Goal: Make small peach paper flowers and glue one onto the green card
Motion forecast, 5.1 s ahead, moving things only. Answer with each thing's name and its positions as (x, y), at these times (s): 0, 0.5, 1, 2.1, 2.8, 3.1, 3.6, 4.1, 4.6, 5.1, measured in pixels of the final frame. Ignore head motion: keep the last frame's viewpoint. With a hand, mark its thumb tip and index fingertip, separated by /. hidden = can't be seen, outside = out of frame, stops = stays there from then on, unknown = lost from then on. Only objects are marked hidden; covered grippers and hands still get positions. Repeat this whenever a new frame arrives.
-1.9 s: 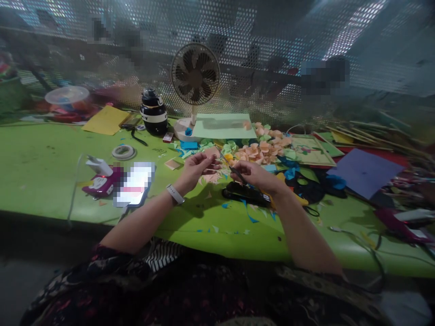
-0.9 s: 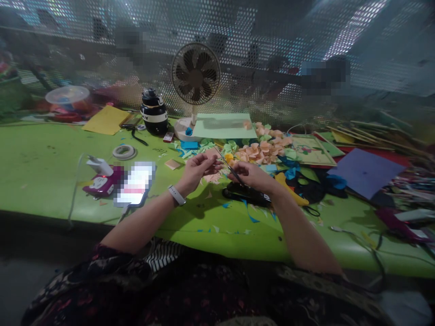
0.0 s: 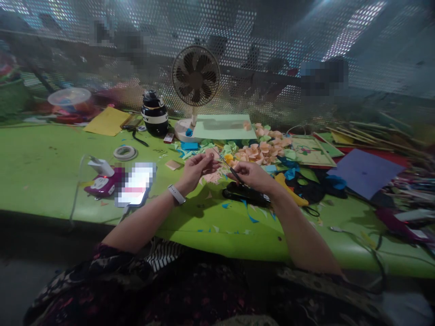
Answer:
small dark-handled scissors: (232, 170) (233, 170) (234, 171) (240, 167) (253, 171) (254, 172) (254, 173) (254, 173) hidden hidden
peach paper flower cutout: (214, 157) (216, 157) (216, 159) (212, 158) (204, 165) (204, 166) (207, 168) (205, 166) (222, 167) (222, 173)
left hand: (215, 153)/(212, 159) (217, 155)/(213, 161) (217, 156)/(213, 162) (210, 152)/(210, 160) (206, 159)/(206, 158) (207, 167)/(205, 161) (206, 168)/(204, 166) (204, 165)/(207, 157) (217, 171)/(227, 155) (219, 173)/(227, 157)
right hand: (224, 177)/(235, 177) (225, 177)/(236, 176) (225, 177)/(237, 176) (229, 169)/(241, 171) (251, 167)/(257, 171) (253, 170)/(260, 173) (251, 174)/(260, 175) (258, 175)/(260, 176) (229, 168)/(225, 166) (228, 177)/(227, 177)

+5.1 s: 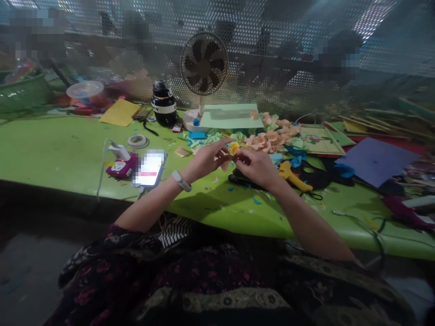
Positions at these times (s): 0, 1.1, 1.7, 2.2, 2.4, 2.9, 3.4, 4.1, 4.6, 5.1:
black stapler: (243, 180) (244, 175) (251, 168) (252, 165) (263, 169) stops
peach paper flower cutout: (230, 158) (210, 162) (210, 160) (211, 160) (210, 159) hidden hidden hidden hidden hidden
left hand: (226, 158)/(235, 142) (210, 163)/(211, 161) (208, 163)/(208, 159) (206, 163)/(208, 158) (206, 162)/(208, 159) (197, 147)/(201, 144) (198, 147)/(199, 144) (208, 147)/(206, 151) (197, 143)/(195, 131) (206, 161)/(206, 154)
right hand: (235, 161)/(233, 162) (235, 174)/(238, 159) (243, 172)/(243, 162) (242, 166)/(244, 153) (223, 168)/(222, 157) (203, 185)/(201, 169) (216, 168)/(213, 162) (229, 154)/(225, 155) (223, 159)/(220, 159) (214, 153)/(212, 148)

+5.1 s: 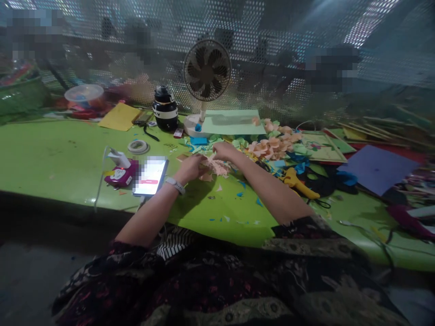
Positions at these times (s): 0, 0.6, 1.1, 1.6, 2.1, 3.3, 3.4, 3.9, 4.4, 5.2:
peach paper square: hidden hidden (217, 162) (217, 164) (224, 165) (226, 165) (227, 165) (227, 164) (226, 167) (230, 166)
left hand: (208, 168)/(208, 160) (209, 174)/(207, 165) (219, 161)/(218, 156) (221, 168)/(219, 149) (219, 163)/(215, 147) (222, 165)/(219, 165) (223, 165)/(220, 164) (225, 162)/(225, 165) (229, 170)/(227, 168) (229, 169)/(227, 169)
right hand: (215, 159)/(213, 153) (221, 154)/(219, 147) (224, 166)/(211, 146) (219, 168)/(214, 142) (235, 168)/(226, 148) (229, 174)/(223, 173) (229, 172)/(224, 172) (232, 167)/(230, 168) (233, 168)/(232, 169) (230, 169)/(234, 168)

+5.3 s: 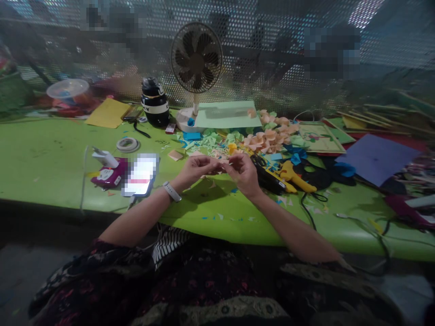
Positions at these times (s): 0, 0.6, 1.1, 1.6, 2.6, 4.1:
left hand: (220, 164)/(219, 165) (220, 166)/(216, 150) (218, 161)/(213, 147) (210, 152)/(206, 148) (218, 165)/(213, 167) (220, 168)/(221, 166)
right hand: (222, 165)/(230, 160) (219, 166)/(227, 171) (217, 170)/(224, 175) (217, 167)/(223, 173) (220, 172)/(216, 173) (221, 164)/(225, 168)

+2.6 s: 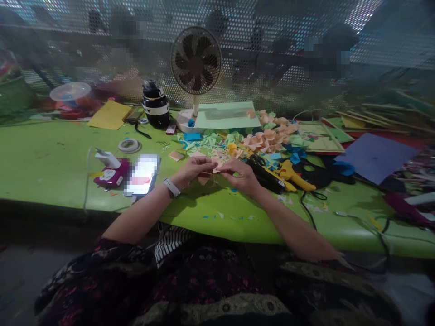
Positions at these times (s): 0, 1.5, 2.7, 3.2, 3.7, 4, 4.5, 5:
left hand: (218, 164)/(213, 167) (220, 168)/(221, 166) (222, 169)/(222, 167) (225, 172)/(221, 170) (225, 172)/(220, 175) (225, 171)/(220, 175) stops
right hand: (220, 172)/(216, 172) (221, 164)/(225, 167) (222, 162)/(227, 163) (221, 162)/(227, 166) stops

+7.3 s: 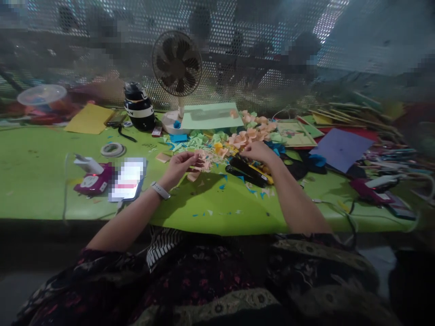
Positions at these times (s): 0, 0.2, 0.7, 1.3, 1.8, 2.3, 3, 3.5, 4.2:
small dark-handled scissors: hidden hidden hidden hidden hidden (258, 150) (214, 169) stops

